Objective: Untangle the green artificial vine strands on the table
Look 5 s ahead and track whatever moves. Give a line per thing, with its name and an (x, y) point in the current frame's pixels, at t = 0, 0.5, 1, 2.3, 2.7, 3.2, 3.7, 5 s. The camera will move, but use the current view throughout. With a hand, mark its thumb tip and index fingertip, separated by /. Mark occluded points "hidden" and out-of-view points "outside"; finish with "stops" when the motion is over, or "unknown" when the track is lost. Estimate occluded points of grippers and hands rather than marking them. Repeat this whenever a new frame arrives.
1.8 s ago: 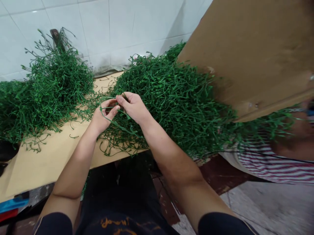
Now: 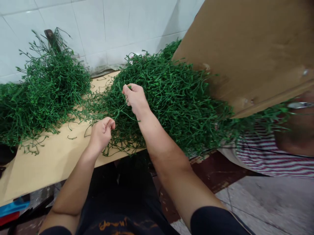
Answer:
green artificial vine sprig: (123, 108) (113, 112) (115, 112) (110, 98) (108, 96) (110, 99) (131, 101) (136, 100)
left hand: (111, 118)/(110, 128) (107, 115)/(111, 113) (110, 118)/(111, 119) (112, 108)/(109, 103) (99, 99)/(102, 99) (91, 98)/(93, 100) (74, 96)/(74, 97) (77, 93)/(79, 101)
right hand: (120, 84)/(123, 93) (110, 96)/(112, 110) (110, 103)/(113, 109) (110, 83)/(114, 96) (114, 85)/(114, 98) (121, 88)/(116, 100) (142, 87)/(135, 103) (149, 90)/(138, 105)

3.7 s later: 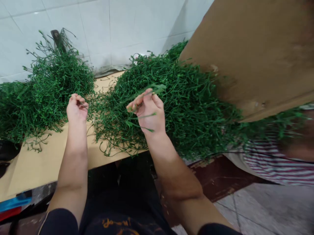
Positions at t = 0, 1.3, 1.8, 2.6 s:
left hand: (78, 96)/(78, 97) (81, 93)/(83, 101) (109, 106)/(108, 102) (131, 138)/(128, 149)
right hand: (147, 89)/(139, 104) (154, 92)/(142, 106) (150, 85)/(137, 96) (190, 70)/(178, 81)

